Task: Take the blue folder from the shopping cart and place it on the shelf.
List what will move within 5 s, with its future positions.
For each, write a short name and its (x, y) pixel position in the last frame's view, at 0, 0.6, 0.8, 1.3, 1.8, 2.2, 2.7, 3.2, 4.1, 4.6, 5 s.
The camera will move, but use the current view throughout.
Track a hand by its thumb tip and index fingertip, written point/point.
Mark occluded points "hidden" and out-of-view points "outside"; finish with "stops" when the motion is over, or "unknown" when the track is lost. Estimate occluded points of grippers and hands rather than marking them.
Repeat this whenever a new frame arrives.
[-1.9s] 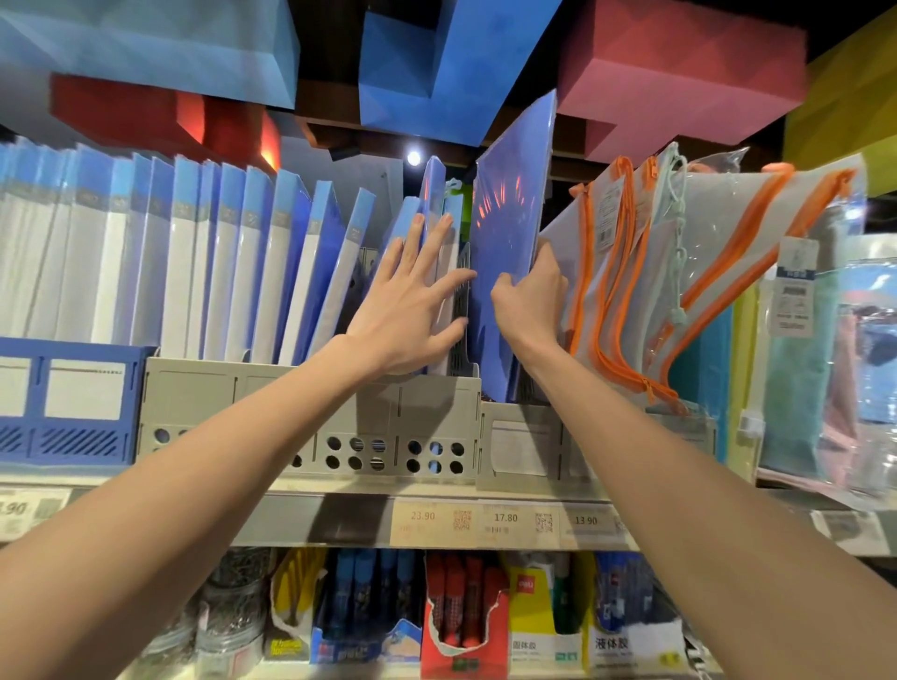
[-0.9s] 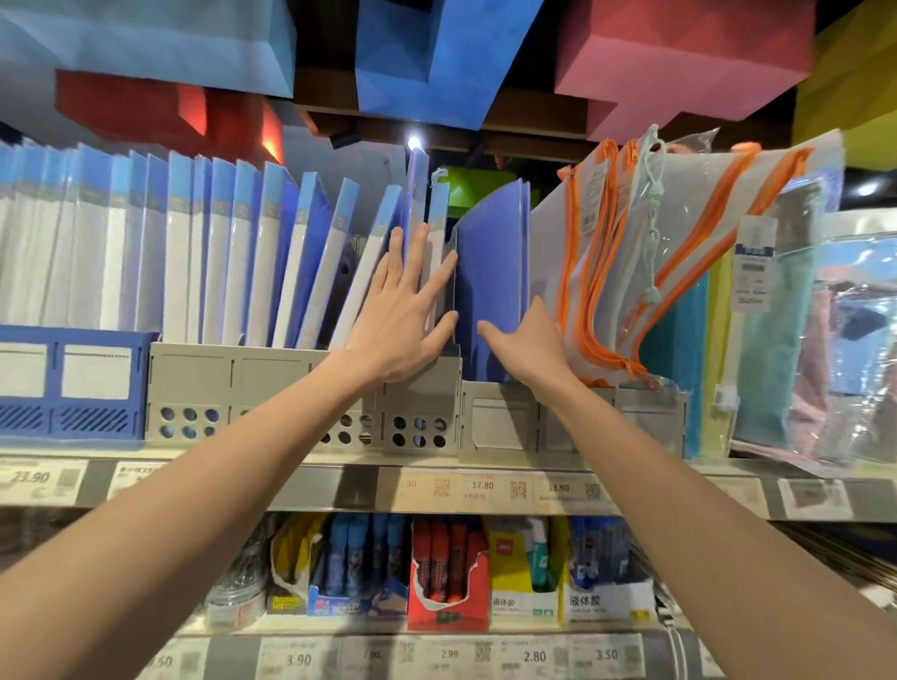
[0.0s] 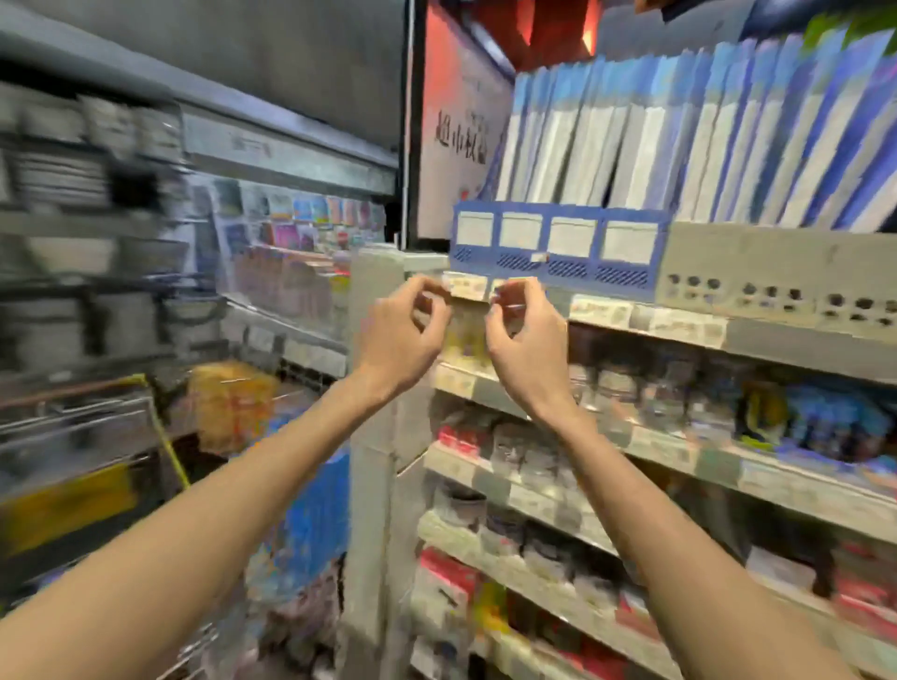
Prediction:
blue folder: hidden (104, 607) (104, 607) (104, 607) (104, 607) (104, 607) (106, 594) (114, 577) (127, 574) (127, 567) (125, 567)
blue folder: hidden hidden hidden hidden hidden hidden (37, 601) (63, 599) (77, 598) (77, 563) (81, 558)
left hand: (444, 302)/(449, 301) outside outside (17, 535)/(16, 535) (43, 562)/(21, 579) (43, 601)/(22, 619) (39, 586)/(58, 591) (56, 595)/(38, 611) (46, 601)/(49, 615) (56, 565)/(73, 557) (76, 547)/(84, 557)
right hand: (494, 305)/(495, 299) (39, 504)/(42, 503) (33, 530)/(31, 535) (66, 537)/(63, 547) (78, 554)/(74, 560) (67, 593)/(80, 598) (47, 583)/(87, 586) (67, 569)/(88, 565) (87, 569)/(95, 567) (81, 562)/(97, 557) (74, 559)/(101, 552)

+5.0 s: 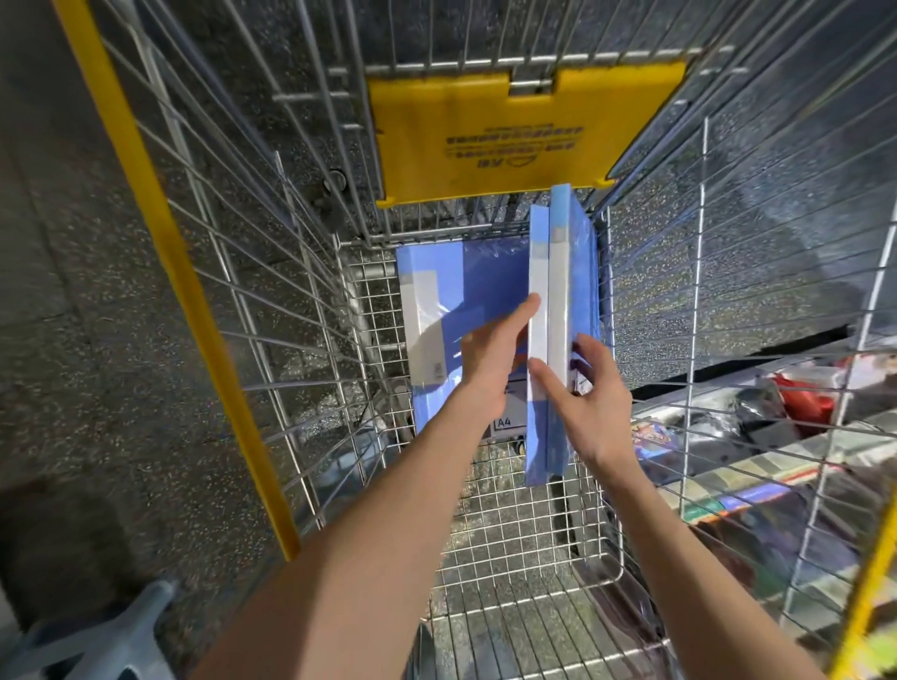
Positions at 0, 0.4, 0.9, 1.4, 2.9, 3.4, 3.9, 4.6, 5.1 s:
blue folder: (568, 315) (573, 313) (633, 302) (737, 437) hidden hidden hidden hidden hidden
blue folder: (538, 339) (547, 337) (603, 325) (699, 525) hidden hidden hidden hidden hidden
left hand: (538, 304)/(539, 319) (551, 300)/(552, 303) (621, 284)/(618, 290) (752, 486)/(730, 451) unknown
right hand: (536, 362)/(570, 338) (557, 342)/(563, 314) (608, 357)/(632, 315) (691, 605)/(765, 514) unknown

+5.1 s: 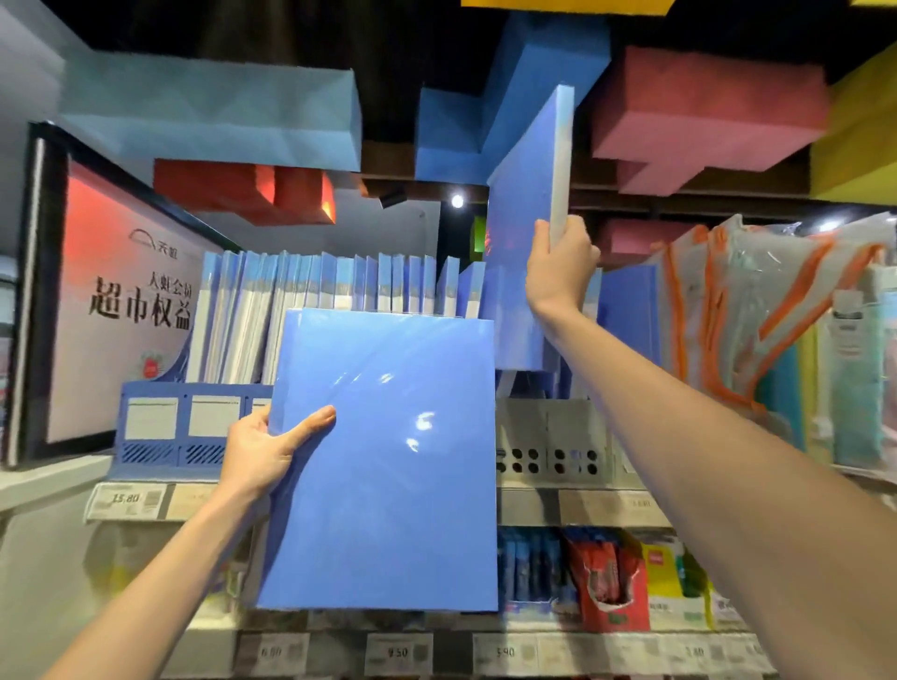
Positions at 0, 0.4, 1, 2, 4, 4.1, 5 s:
blue folder: (528, 231) (481, 283) (480, 291) hidden (494, 320) stops
blue folder: (383, 460) (362, 453) (339, 453) (607, 357) hidden (582, 308) (599, 318)
left hand: (335, 413)/(323, 412) (314, 410)/(302, 407) (293, 412)/(282, 409) (509, 335)/(475, 317) (565, 365)/(557, 321) (563, 362)/(557, 320) (366, 404)/(367, 388)
right hand: (548, 221)/(545, 238) (479, 291)/(477, 298) (469, 330)/(480, 353) (658, 309)/(655, 293) unknown

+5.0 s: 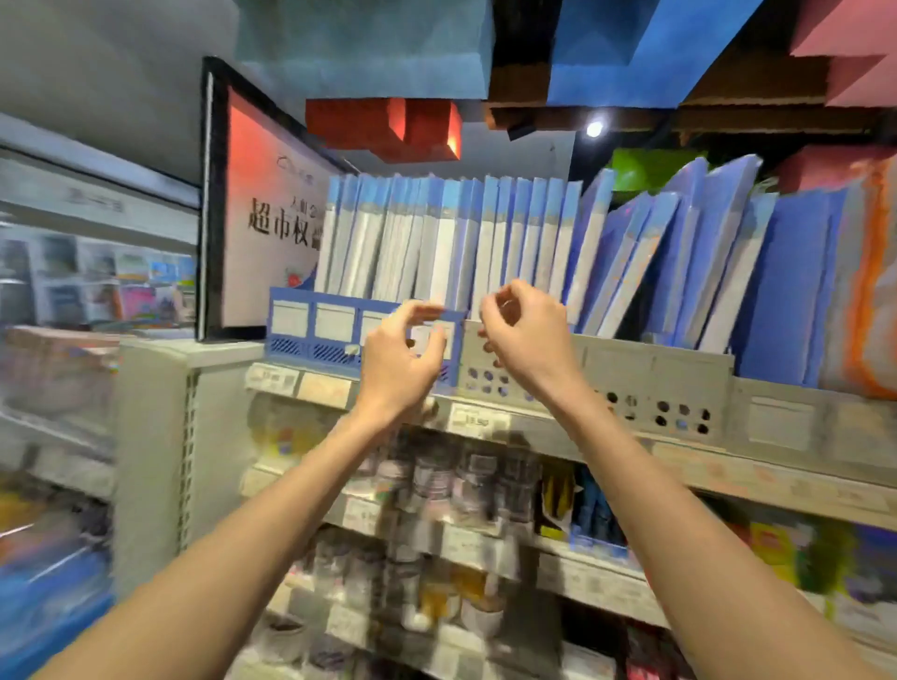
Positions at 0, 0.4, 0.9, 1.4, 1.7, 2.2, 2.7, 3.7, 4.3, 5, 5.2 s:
left hand: (440, 326)/(443, 312) outside outside outside outside outside outside outside outside outside outside
right hand: (486, 297)/(490, 319) outside outside outside outside outside outside outside outside outside outside

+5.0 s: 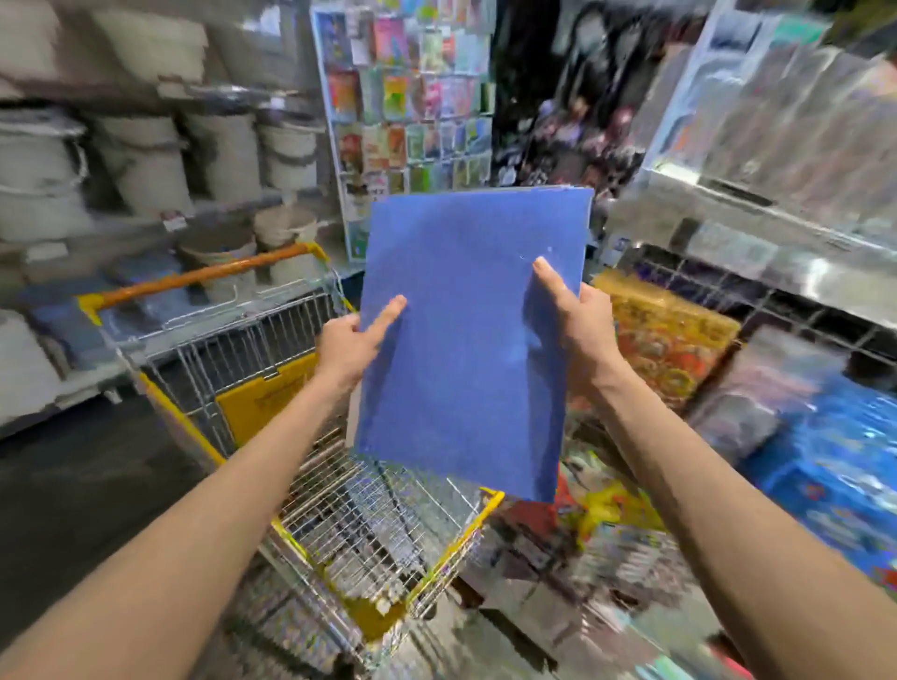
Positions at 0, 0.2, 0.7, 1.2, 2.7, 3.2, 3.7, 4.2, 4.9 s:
blue folder: (469, 339) (585, 332) outside hidden hidden hidden hidden hidden hidden
left hand: (398, 298)/(382, 339) (503, 262)/(501, 283) outside unknown
right hand: (534, 264)/(524, 292) (736, 222)/(717, 260) unknown

